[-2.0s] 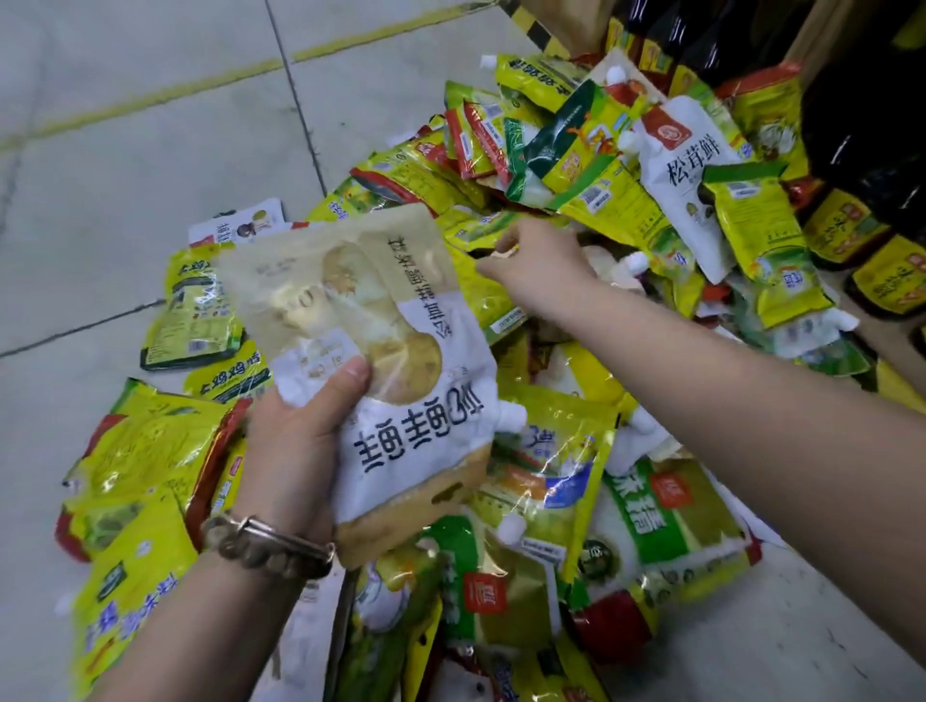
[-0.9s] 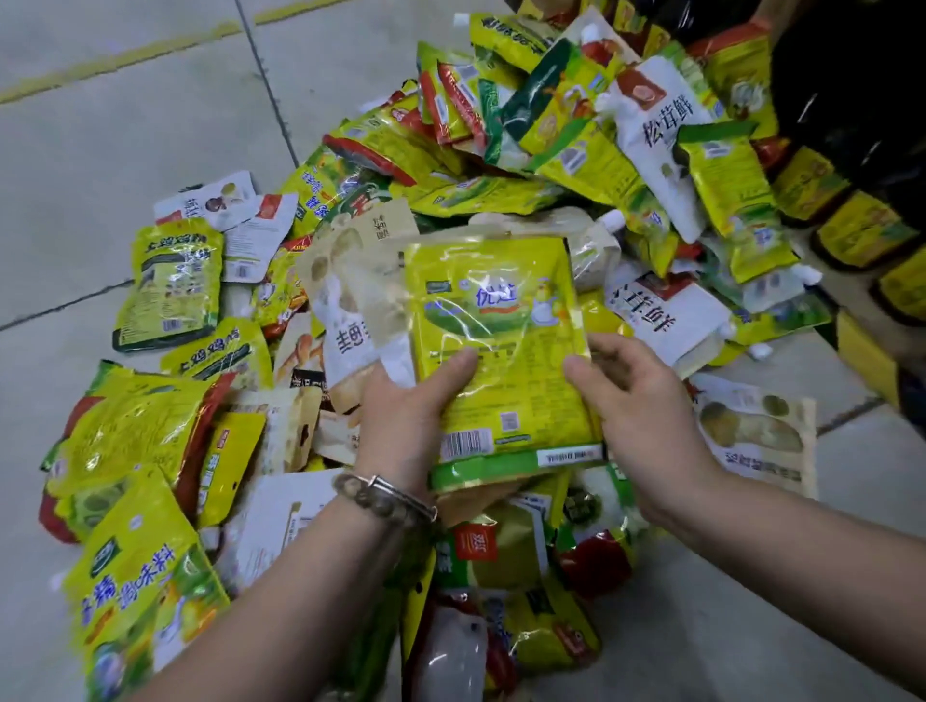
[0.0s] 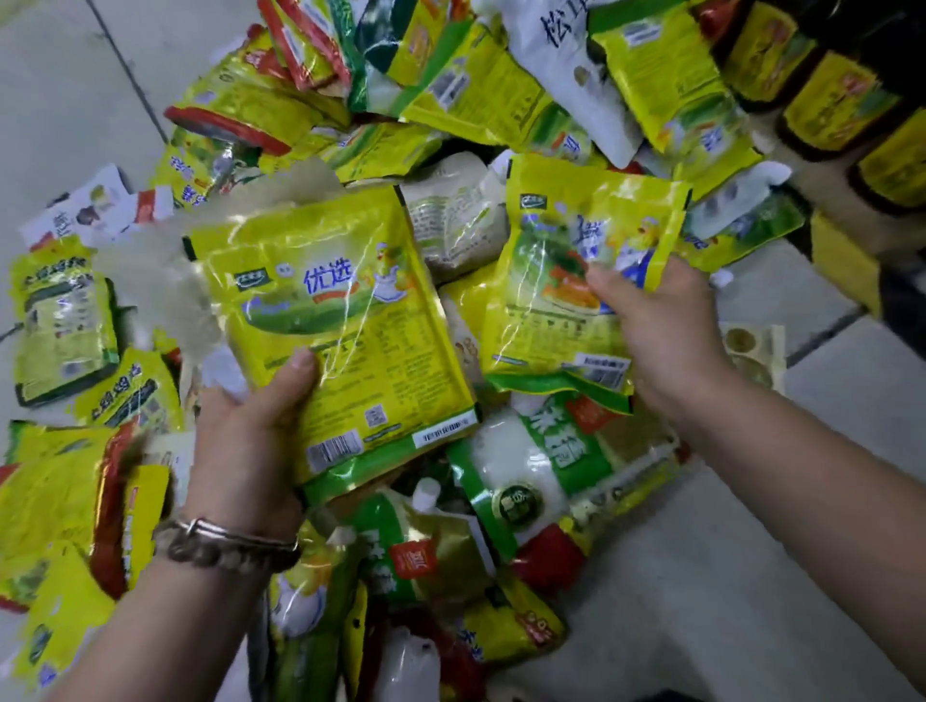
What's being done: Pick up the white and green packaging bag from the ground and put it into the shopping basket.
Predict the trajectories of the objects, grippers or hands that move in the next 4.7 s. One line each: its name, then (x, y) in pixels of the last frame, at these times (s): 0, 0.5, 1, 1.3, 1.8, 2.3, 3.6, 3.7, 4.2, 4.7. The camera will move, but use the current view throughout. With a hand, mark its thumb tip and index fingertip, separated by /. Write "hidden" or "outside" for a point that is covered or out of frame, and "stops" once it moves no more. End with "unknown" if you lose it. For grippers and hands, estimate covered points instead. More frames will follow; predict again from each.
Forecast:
beige and white mushroom seasoning pouch: (181, 275) hidden hidden hidden hidden outside hidden hidden hidden hidden

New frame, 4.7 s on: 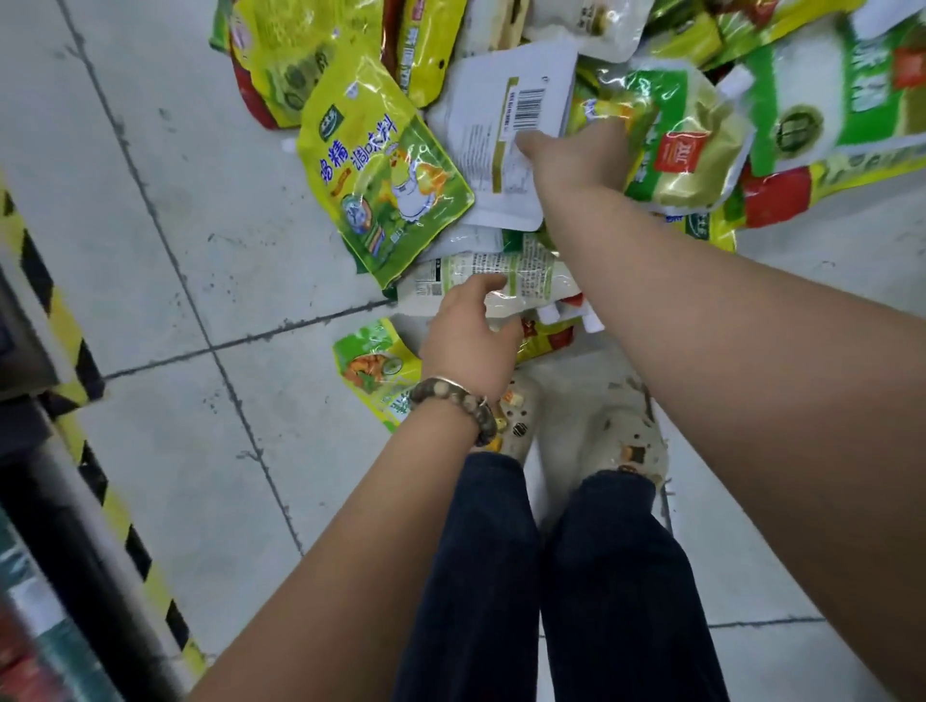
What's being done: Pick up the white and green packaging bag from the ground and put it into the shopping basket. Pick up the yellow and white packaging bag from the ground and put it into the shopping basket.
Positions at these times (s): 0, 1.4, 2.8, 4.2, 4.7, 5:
white pouch with red-brown label: (503, 130) (318, 291) (335, 215) hidden outside outside
yellow and green chicken essence spout pouch: (379, 166) (356, 149) (448, 245) hidden outside outside
yellow and green chicken essence flat bag: (608, 116) (608, 116) (559, 138) hidden outside outside
left hand: (510, 311)/(504, 273) (345, 319)/(334, 307) (437, 254)/(422, 259) unknown
right hand: (516, 127)/(556, 135) (403, 174)/(449, 126) (553, 128)/(601, 82) unknown

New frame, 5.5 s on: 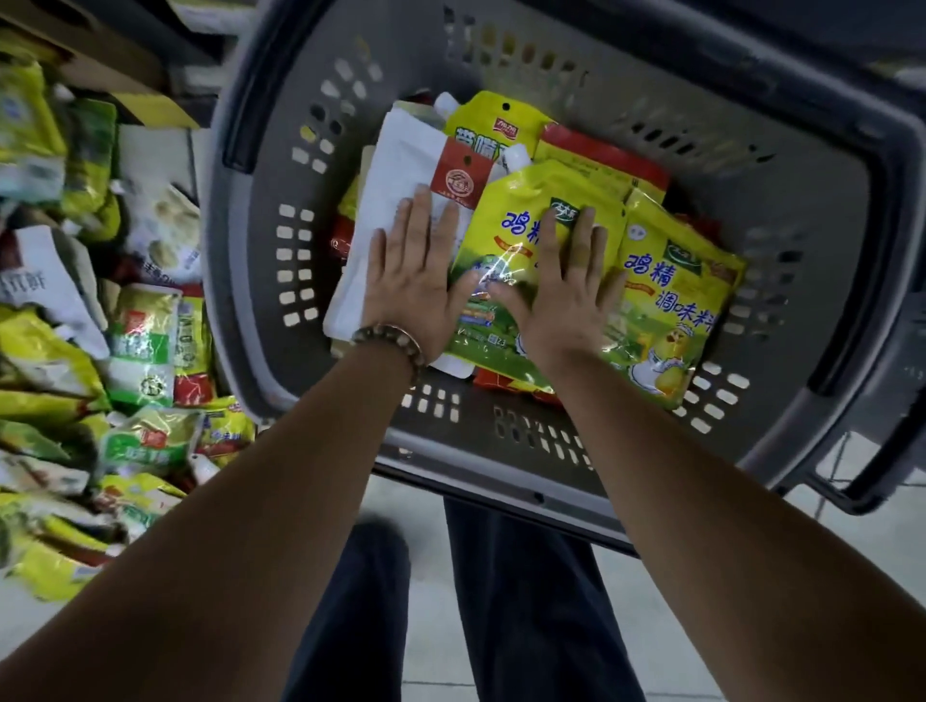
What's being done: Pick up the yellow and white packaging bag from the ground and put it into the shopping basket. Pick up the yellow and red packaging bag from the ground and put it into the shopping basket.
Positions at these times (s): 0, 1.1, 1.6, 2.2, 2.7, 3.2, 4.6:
white pouch with red-brown label: (405, 224) (367, 236) stops
yellow and green chicken essence spout pouch: (532, 268) (511, 344) stops
small green and yellow chicken essence pouch: (264, 604) (264, 604) (264, 604) (264, 604) (248, 624) (201, 634) (159, 648)
white and green MSG bag: (160, 556) (160, 556) (160, 556) (160, 556) (160, 556) (160, 556) (177, 586)
left hand: (470, 271)/(441, 207) (129, 417)/(125, 355) (68, 667)/(71, 631) (251, 624)/(243, 620) (277, 630)/(277, 631) (201, 633)/(197, 637) (148, 648)/(162, 625)
right hand: (490, 277)/(551, 209) (242, 363)/(265, 264) (107, 582)/(90, 552) (244, 596)/(238, 582) (249, 611)/(238, 616) (173, 606)/(165, 617) (171, 596)/(154, 600)

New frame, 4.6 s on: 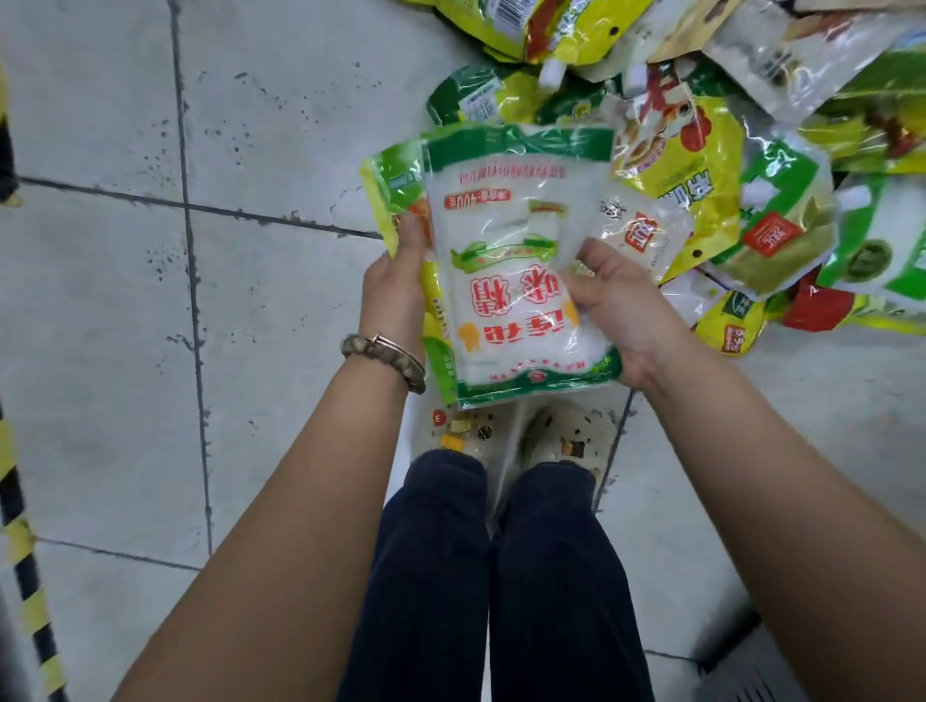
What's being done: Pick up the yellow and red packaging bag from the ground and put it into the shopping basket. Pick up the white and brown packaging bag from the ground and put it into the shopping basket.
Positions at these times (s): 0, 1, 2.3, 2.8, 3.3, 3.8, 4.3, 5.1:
small green and yellow chicken essence pouch: (402, 217) (366, 257) hidden outside outside outside outside outside
white and green MSG bag: (521, 261) (466, 295) outside outside outside outside outside outside
off-white spout pouch with green print: (637, 234) (563, 247) outside outside outside outside outside hidden
left hand: (415, 202)/(452, 229) (444, 283)/(426, 275) unknown
right hand: (535, 283)/(533, 248) (556, 231)/(583, 216) outside outside outside outside outside outside

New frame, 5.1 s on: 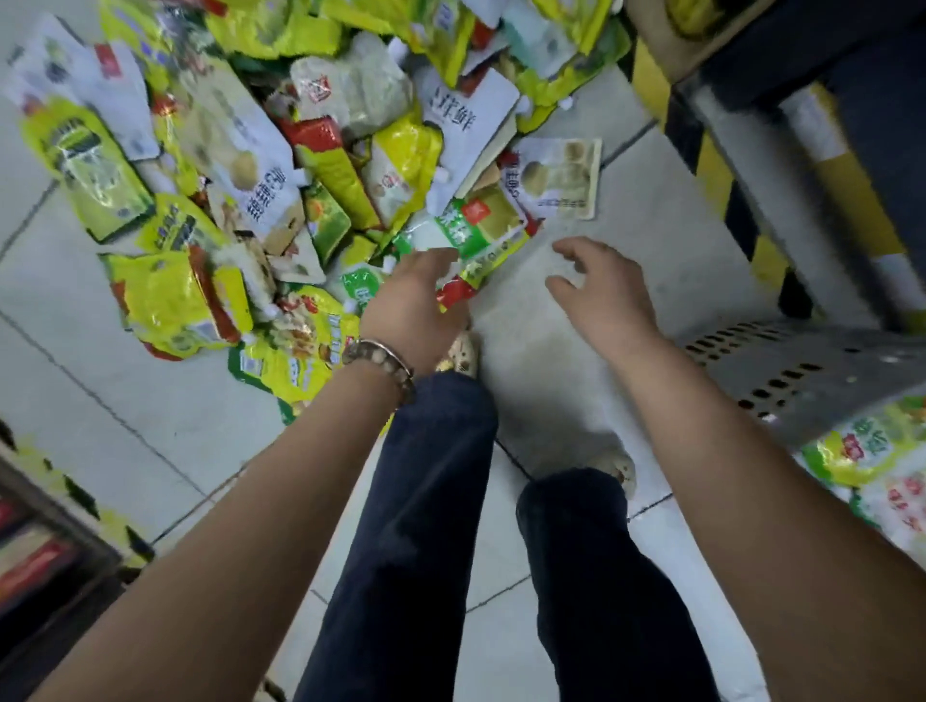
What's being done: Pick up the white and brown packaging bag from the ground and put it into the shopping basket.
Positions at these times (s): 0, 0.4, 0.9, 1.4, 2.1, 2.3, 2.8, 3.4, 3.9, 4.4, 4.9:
yellow and white bag: (398, 171) (398, 171) (404, 166) (430, 201) (356, 264) (329, 277) (308, 270) (260, 211) (262, 226) (246, 189) (314, 59)
yellow and red bag: (336, 171) (336, 171) (336, 171) (336, 171) (336, 171) (337, 164) (395, 133) (350, 222) (348, 234) (345, 217) (450, 186)
off-white spout pouch with green print: (352, 87) (352, 87) (352, 87) (352, 87) (352, 87) (352, 87) (352, 87) (352, 87) (358, 94) (408, 45) (667, 191)
left hand: (463, 295)/(455, 247) (428, 283)/(416, 256) (411, 252)/(401, 231) (391, 252)/(383, 239) (352, 271)/(347, 264) (336, 289)/(325, 279) (335, 283)/(311, 272) (345, 224)/(334, 222) (335, 230)/(334, 238) (330, 207)/(325, 219) (444, 161)/(395, 173)
right hand: (550, 276)/(551, 243) (443, 209)/(452, 202) (402, 166)/(434, 162) (452, 213)/(454, 184) (355, 170)/(357, 174) (343, 186)/(354, 183) (418, 118)/(422, 111) (385, 156)/(385, 145) (393, 106)/(419, 116) (458, 66)/(471, 82) (792, 179)/(786, 193)

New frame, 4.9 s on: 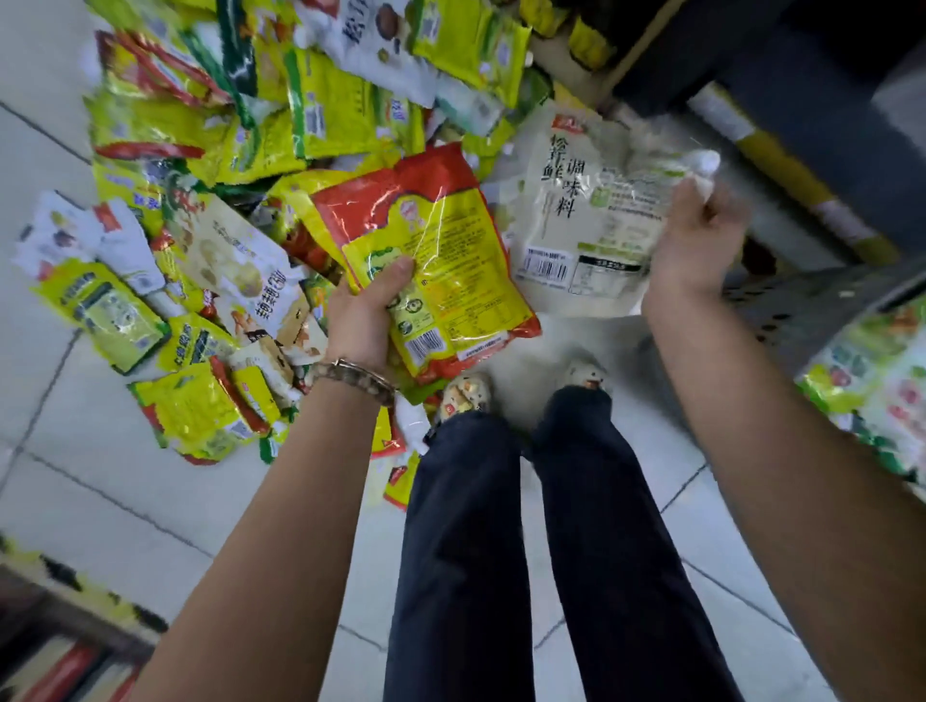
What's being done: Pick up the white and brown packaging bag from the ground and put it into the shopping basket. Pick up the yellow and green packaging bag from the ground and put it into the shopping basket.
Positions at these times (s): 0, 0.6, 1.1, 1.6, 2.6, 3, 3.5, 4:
yellow and white bag: (304, 203) outside outside outside outside outside hidden hidden
yellow and red bag: (427, 261) outside outside outside outside outside hidden hidden
off-white spout pouch with green print: (596, 214) outside outside outside outside outside hidden hidden
left hand: (419, 247)/(379, 258) outside outside/(917, 363) outside/(908, 290) (902, 392)/outside (848, 401)/(823, 340) (428, 446)/(407, 425) (374, 466)/(364, 453)
right hand: (687, 180)/(684, 195) outside outside outside (889, 408)/outside (905, 393)/(920, 330) (476, 408)/(469, 385) (366, 407)/(379, 413)

